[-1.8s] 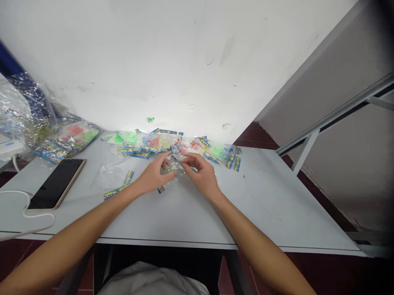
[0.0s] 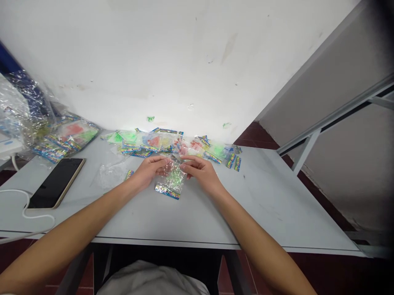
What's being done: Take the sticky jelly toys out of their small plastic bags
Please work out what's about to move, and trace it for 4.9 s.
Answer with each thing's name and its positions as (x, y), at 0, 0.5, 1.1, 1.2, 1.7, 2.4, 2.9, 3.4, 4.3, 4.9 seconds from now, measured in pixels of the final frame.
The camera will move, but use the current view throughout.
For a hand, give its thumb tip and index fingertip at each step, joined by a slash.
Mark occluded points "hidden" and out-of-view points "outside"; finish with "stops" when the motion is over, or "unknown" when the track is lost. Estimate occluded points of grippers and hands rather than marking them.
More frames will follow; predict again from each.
clear plastic bag with blue-yellow header: (171, 179) (172, 179) (170, 178) (170, 178) (168, 189) (180, 183) (188, 161) (189, 162) (185, 161) hidden
green sticky jelly toy: (175, 175) (176, 174) (173, 176) (174, 175) (173, 186) (184, 177) (190, 157) (192, 159) hidden hidden
clear plastic bag with blue-yellow header: (112, 175) (112, 175) (112, 175) (112, 175) (112, 175) (112, 175) (112, 175) (112, 175) (121, 184) (172, 186)
left hand: (172, 160)/(172, 162) (171, 158)/(172, 161) (171, 156)/(171, 162) (172, 159)/(171, 163) (176, 168)/(174, 170) (172, 169)/(169, 172) (158, 148)/(152, 141) (124, 170)/(125, 166) (120, 165)/(118, 166) (180, 166)/(178, 165)
right hand: (181, 166)/(180, 159) (185, 164)/(181, 163) (184, 164)/(180, 161) (185, 163)/(181, 158) (176, 170)/(176, 171) (182, 167)/(180, 160) (193, 158)/(194, 151) (196, 158)/(195, 154) (191, 163)/(188, 159) (180, 167)/(180, 164)

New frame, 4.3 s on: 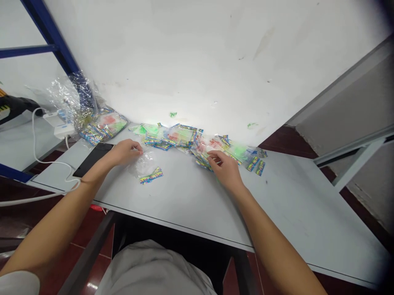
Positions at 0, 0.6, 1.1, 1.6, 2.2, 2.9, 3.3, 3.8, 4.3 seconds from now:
clear plastic bag with blue-yellow header: (145, 166) (191, 173) (195, 171) (190, 171) (186, 171) stops
left hand: (143, 153)/(141, 154) (198, 159)/(196, 159) (198, 164)/(191, 167) (195, 165)/(188, 170) (193, 167)/(189, 169) (193, 170)/(194, 170) (194, 169)/(194, 169) (192, 166)/(189, 169) (195, 164)/(193, 165)
right hand: (209, 159)/(206, 155) (198, 161)/(197, 158) (204, 158)/(204, 153) (203, 165)/(198, 155) (202, 166)/(197, 164) (198, 169)/(195, 169) (198, 168)/(196, 170) (201, 165)/(196, 168) (201, 168)/(195, 169)

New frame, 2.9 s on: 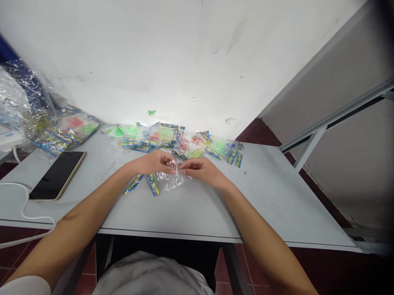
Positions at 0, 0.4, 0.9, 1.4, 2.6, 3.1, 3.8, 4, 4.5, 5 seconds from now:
clear plastic bag with blue-yellow header: (166, 179) (167, 178) (168, 176) (168, 176) (172, 169) (179, 168) (177, 164) (174, 159) (171, 157) (174, 163)
green sticky jelly toy: (208, 177) (208, 177) (208, 177) (208, 177) (208, 177) (208, 177) (208, 177) (208, 177) (208, 176) (197, 193)
left hand: (177, 173)/(178, 171) (177, 171)/(178, 170) (176, 168)/(173, 171) (178, 166)/(176, 166) (177, 154)/(175, 152) (183, 161)/(180, 148) (176, 169)/(182, 149) (173, 164)/(176, 147) (172, 162)/(174, 144) (173, 166)/(177, 146)
right hand: (182, 170)/(179, 171) (181, 170)/(181, 172) (185, 166)/(180, 169) (185, 169)/(179, 171) (182, 172)/(172, 168) (181, 173)/(174, 159) (185, 163)/(181, 163) (199, 158)/(196, 161) (212, 177)/(212, 174) (199, 189)/(198, 188)

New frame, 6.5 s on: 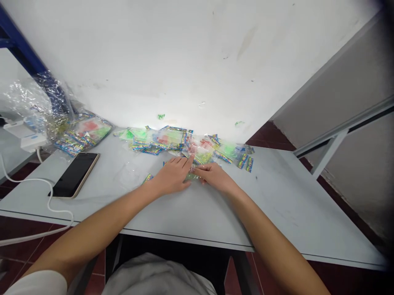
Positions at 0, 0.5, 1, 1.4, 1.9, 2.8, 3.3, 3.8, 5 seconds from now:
clear plastic bag with blue-yellow header: (190, 174) (187, 172) (186, 174) (179, 171) (174, 188) (191, 185) (189, 178) (189, 177) (186, 178)
green sticky jelly toy: (193, 176) (190, 173) (188, 175) (182, 169) (178, 184) (191, 180) (189, 172) stops
left hand: (188, 179)/(193, 157) (186, 178)/(193, 153) (184, 177)/(190, 154) (186, 175)/(189, 148) (191, 172)/(180, 176) (193, 164)/(191, 168) (189, 156)/(187, 158) (187, 156)/(187, 158) (184, 160)/(182, 160)
right hand: (190, 170)/(201, 180) (191, 170)/(197, 180) (186, 177)/(185, 180) (197, 164)/(191, 164) (191, 170)/(186, 171) (196, 164)/(194, 163) (196, 161)/(193, 158) (197, 159)/(193, 157) (197, 163)/(194, 160)

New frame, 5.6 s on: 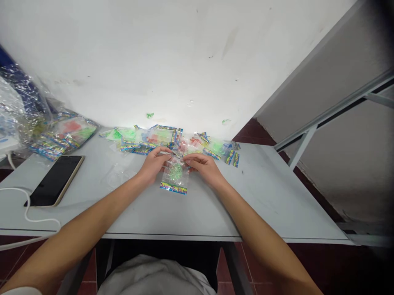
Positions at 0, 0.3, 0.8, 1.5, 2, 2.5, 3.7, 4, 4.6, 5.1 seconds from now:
clear plastic bag with blue-yellow header: (175, 176) (175, 175) (174, 181) (163, 172) (165, 168) (169, 159) (192, 160) (192, 160) (183, 155) (172, 173)
green sticky jelly toy: (176, 172) (176, 172) (174, 177) (164, 170) (164, 166) (170, 157) (194, 158) (194, 158) (181, 153) (172, 168)
bagged yellow jelly toy: hidden hidden (201, 150) (204, 152) (205, 145) (199, 148) (204, 145) (206, 144) (201, 145) (201, 145)
left hand: (175, 157)/(172, 153) (175, 149)/(173, 156) (182, 161)/(178, 162) (171, 155)/(167, 157) (168, 151)/(165, 152) (165, 144)/(162, 143) (183, 172)/(189, 170) (183, 169)/(186, 160) (174, 150)/(171, 152) (177, 153)/(170, 157)
right hand: (187, 161)/(184, 159) (188, 162)/(184, 160) (182, 165)/(180, 167) (203, 157)/(198, 156) (208, 151)/(207, 146) (204, 154)/(202, 159) (201, 155)/(206, 147) (210, 149)/(212, 142) (190, 157)/(196, 158) (182, 163)/(182, 153)

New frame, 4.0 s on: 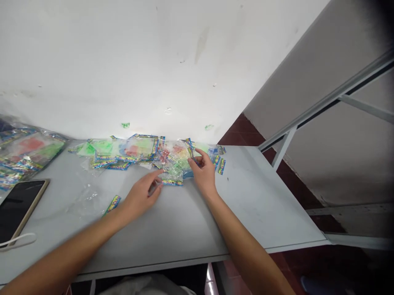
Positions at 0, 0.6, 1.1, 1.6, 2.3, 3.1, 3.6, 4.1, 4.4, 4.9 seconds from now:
clear plastic bag with blue-yellow header: (174, 172) (161, 169) (148, 193) (150, 191) (154, 189) (144, 191) (138, 193) (140, 195) (139, 198) (137, 204)
green sticky jelly toy: (175, 170) (160, 167) (149, 186) (152, 187) (157, 186) (150, 189) (170, 192) (171, 178) (169, 176) (160, 188)
left hand: (161, 185)/(165, 174) (150, 166)/(149, 167) (152, 171)/(145, 174) (161, 184)/(162, 177) (161, 183)/(162, 180) (157, 176)/(147, 189) (141, 179)/(144, 180) (151, 186)/(155, 176) (149, 181)/(152, 170) (160, 182)/(156, 180)
right hand: (191, 159)/(194, 150) (169, 172)/(175, 171) (159, 181)/(158, 169) (162, 175)/(160, 172) (169, 170)/(171, 172) (159, 185)/(158, 185) (173, 178)/(177, 180) (178, 172)/(179, 175) (174, 169)/(177, 172) (164, 176)/(167, 181)

